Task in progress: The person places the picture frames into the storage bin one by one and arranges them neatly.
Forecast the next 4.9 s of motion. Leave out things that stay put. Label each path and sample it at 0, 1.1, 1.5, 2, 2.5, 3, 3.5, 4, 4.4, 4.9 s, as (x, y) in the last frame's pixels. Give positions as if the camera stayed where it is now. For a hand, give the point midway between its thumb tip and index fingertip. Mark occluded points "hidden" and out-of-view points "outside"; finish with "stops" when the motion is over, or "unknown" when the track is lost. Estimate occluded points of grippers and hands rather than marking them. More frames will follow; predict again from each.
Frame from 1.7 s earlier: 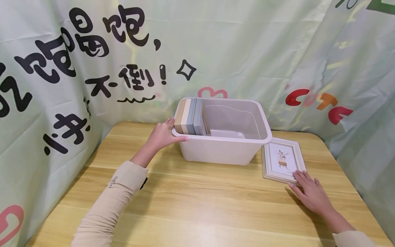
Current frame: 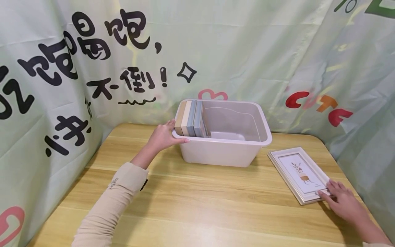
white picture frame with deer print: (301, 174) (305, 176) (305, 175) (305, 174) (305, 174) (306, 174) (308, 177) (310, 177) (314, 177) (324, 173)
right hand: (330, 188) (299, 153) (282, 150) (275, 154) (276, 156) (276, 161) (280, 158) (286, 154) (294, 153) (310, 150)

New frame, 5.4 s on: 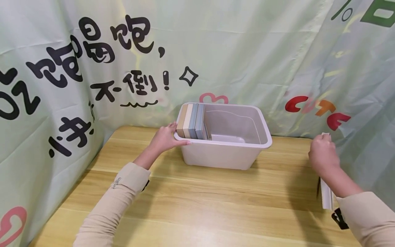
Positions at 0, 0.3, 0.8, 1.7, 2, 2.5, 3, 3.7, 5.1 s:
white picture frame with deer print: (325, 175) (320, 169) (309, 157) (310, 130) (310, 122) (306, 104) (290, 93) (253, 100) (218, 124)
right hand: (324, 145) (328, 141) (324, 132) (335, 110) (339, 102) (339, 85) (321, 76) (274, 85) (222, 119)

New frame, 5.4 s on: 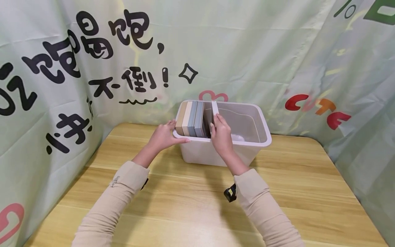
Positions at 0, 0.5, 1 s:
right hand: (216, 119) (206, 122) unknown

